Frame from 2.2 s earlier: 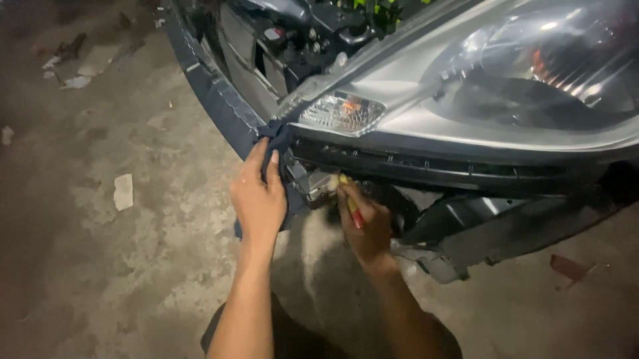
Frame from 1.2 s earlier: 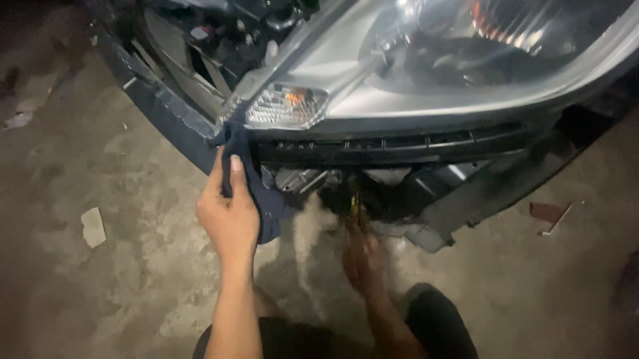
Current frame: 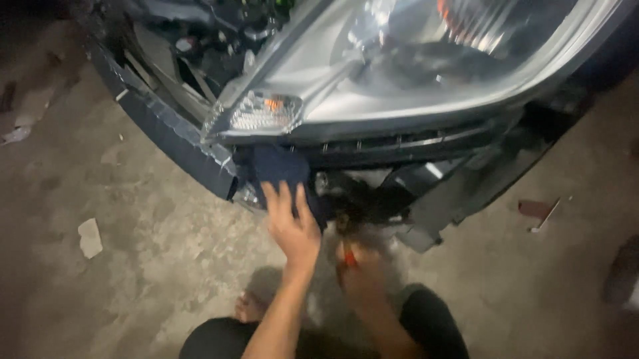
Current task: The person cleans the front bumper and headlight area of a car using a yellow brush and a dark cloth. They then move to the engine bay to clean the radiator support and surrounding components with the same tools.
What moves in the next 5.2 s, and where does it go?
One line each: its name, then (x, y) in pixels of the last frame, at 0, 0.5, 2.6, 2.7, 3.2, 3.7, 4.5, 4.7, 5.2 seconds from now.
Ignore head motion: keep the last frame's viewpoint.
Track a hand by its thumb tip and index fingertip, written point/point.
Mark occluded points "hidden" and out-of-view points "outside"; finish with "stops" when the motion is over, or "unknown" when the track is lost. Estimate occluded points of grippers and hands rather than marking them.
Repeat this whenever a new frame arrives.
yellow paintbrush with red tip: (345, 239) (436, 273) (402, 236) (431, 227) (403, 250) (360, 247) (394, 240) (401, 237) (392, 241)
dark blue cloth: (285, 179) (336, 195) (345, 217) (338, 213) (333, 213) (331, 206) (335, 212) stops
left hand: (300, 192)/(285, 183) (356, 209)/(350, 199) (326, 202)/(334, 208) (322, 200)/(327, 207) (311, 193)/(316, 189) (307, 200)/(318, 206) (313, 199)/(325, 199) (316, 200)/(324, 197) (316, 198)/(321, 194)
right hand: (350, 262)/(349, 257) (433, 279)/(436, 262) (438, 259)/(426, 257) (456, 254)/(429, 242) (401, 261)/(393, 248) (372, 266)/(368, 268) (407, 244)/(410, 248) (409, 240)/(412, 243) (410, 245)/(408, 243)

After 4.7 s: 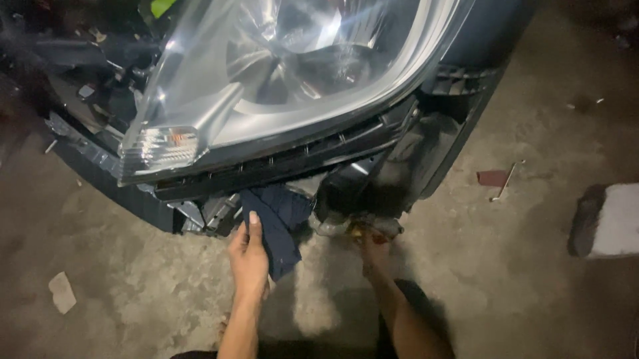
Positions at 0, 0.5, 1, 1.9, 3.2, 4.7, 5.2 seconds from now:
yellow paintbrush with red tip: (363, 231) (357, 236) (405, 208) (456, 190) (455, 228) (411, 216) (404, 229)
dark blue cloth: (278, 224) (277, 224) (280, 207) (354, 189) (353, 194) (201, 206) (217, 200)
left hand: (252, 218)/(264, 212) (251, 216)/(262, 209) (293, 232)/(286, 224) (377, 211)/(375, 193) (373, 215)/(377, 203) (203, 203)/(182, 190) (235, 204)/(228, 199)
right hand: (371, 233)/(376, 235) (373, 237)/(373, 235) (424, 245)/(422, 222) (453, 204)/(472, 194) (471, 224)/(466, 223) (430, 206)/(427, 209) (421, 221)/(412, 218)

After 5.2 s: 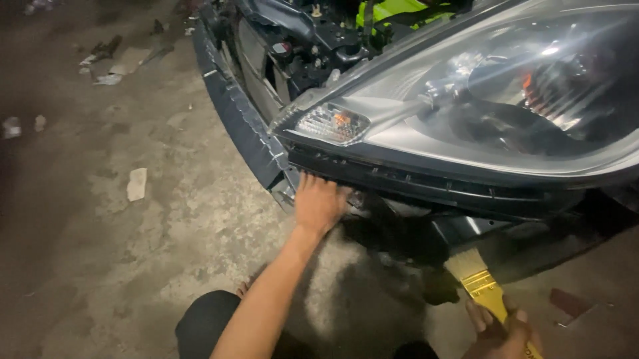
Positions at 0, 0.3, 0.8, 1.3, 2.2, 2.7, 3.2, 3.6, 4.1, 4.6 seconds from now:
yellow paintbrush with red tip: (494, 302) (490, 302) (476, 302) (490, 271) (480, 240) (386, 212) (459, 229) (416, 232) (371, 204) (540, 265)
dark blue cloth: (321, 181) (319, 187) (326, 198) (386, 208) (381, 205) (347, 205) (350, 207) (352, 211) (330, 202) (321, 199)
left hand: (335, 192)/(329, 185) (330, 200)/(316, 175) (324, 220)/(324, 207) (373, 230)/(375, 209) (366, 225)/(369, 210) (327, 237)/(337, 200) (326, 231)/(337, 200) (337, 232)/(345, 203) (317, 225)/(318, 195) (318, 214)/(312, 192)
right hand: (521, 306)/(507, 297) (520, 312)/(505, 308) (505, 301)/(492, 296) (481, 268)/(499, 260) (502, 228)/(492, 220) (404, 220)/(409, 204) (478, 229)/(475, 212) (435, 226)/(433, 213) (376, 204)/(376, 188) (544, 266)/(543, 261)

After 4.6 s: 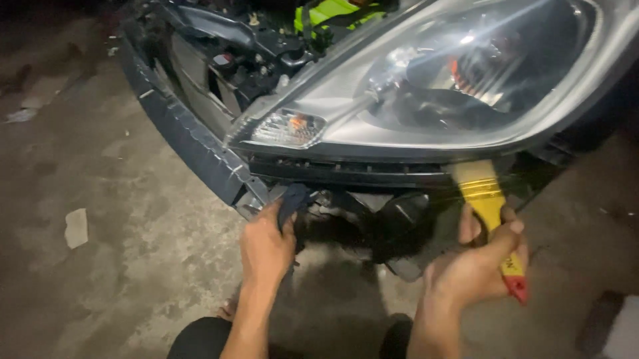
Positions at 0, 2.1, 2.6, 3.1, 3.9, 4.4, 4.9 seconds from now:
yellow paintbrush with red tip: (493, 223) (254, 196) (344, 212) (452, 244) (504, 286) (518, 284) (510, 253)
dark blue cloth: (292, 204) hidden (292, 215) (324, 188) (380, 188) (421, 188) (294, 177)
left hand: (291, 219)/(281, 199) (284, 214)/(270, 199) (287, 208)/(276, 194) (315, 205)/(305, 190) (344, 195)/(364, 190) (396, 200)/(401, 190) (284, 195)/(287, 187)
right hand: (497, 223)/(495, 219) (256, 206)/(256, 185) (366, 208)/(367, 211) (455, 240)/(461, 228) (508, 278)/(507, 280) (535, 270)/(517, 272) (532, 236)/(514, 237)

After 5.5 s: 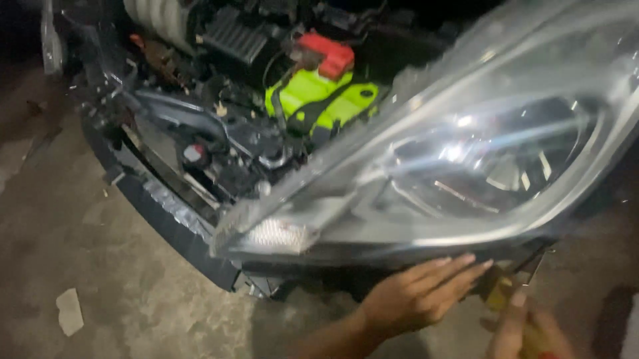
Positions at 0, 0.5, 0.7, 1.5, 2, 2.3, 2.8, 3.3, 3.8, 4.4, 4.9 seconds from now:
yellow paintbrush with red tip: (514, 311) (406, 232) (375, 189) (323, 65) (337, 18) outside (409, 3) outside stops
dark blue cloth: (454, 274) (369, 209) (348, 182) (310, 44) (309, 16) outside (387, 9) (409, 18) stops
left hand: (459, 290)/(480, 275) (358, 203)/(353, 172) (351, 165)/(339, 158) outside/(330, 14) outside outside outside outside outside outside (331, 40)/(345, 36)
right hand: (516, 287)/(510, 286) (404, 202)/(400, 212) (358, 155)/(358, 153) (291, 57)/(315, 8) outside outside outside outside outside (293, 36)/(318, 45) (301, 32)/(320, 32)

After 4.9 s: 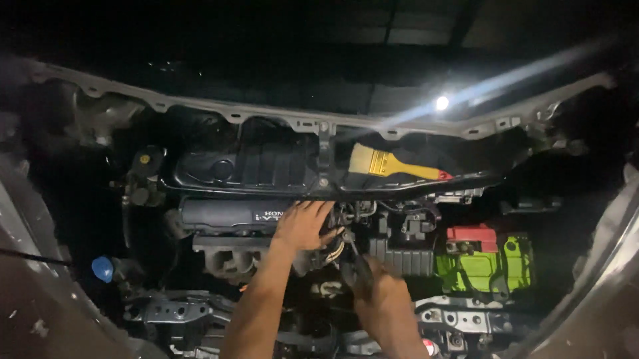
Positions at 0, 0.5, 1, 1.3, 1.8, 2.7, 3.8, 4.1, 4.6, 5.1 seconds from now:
screwdriver with dark green handle: (357, 259) (329, 225) (317, 227) (316, 237) (326, 225) (329, 221) (333, 233) (337, 233) (353, 239) (364, 241)
left hand: (340, 232)/(332, 203) (336, 232)/(336, 209) (333, 228)/(341, 212) (328, 232)/(338, 218) (328, 233)/(331, 211) (333, 226)/(325, 205) (333, 225)/(335, 213) (329, 221)/(333, 207) (328, 231)/(348, 216) (332, 230)/(348, 216)
right hand: (361, 292)/(359, 265) (338, 239)/(349, 242) (338, 239)/(342, 252) (331, 255)/(348, 239) (324, 253)/(334, 241) (324, 243)/(343, 243) (332, 239)/(350, 251) (333, 245)/(345, 245) (354, 258)/(360, 255) (354, 259)/(365, 259)

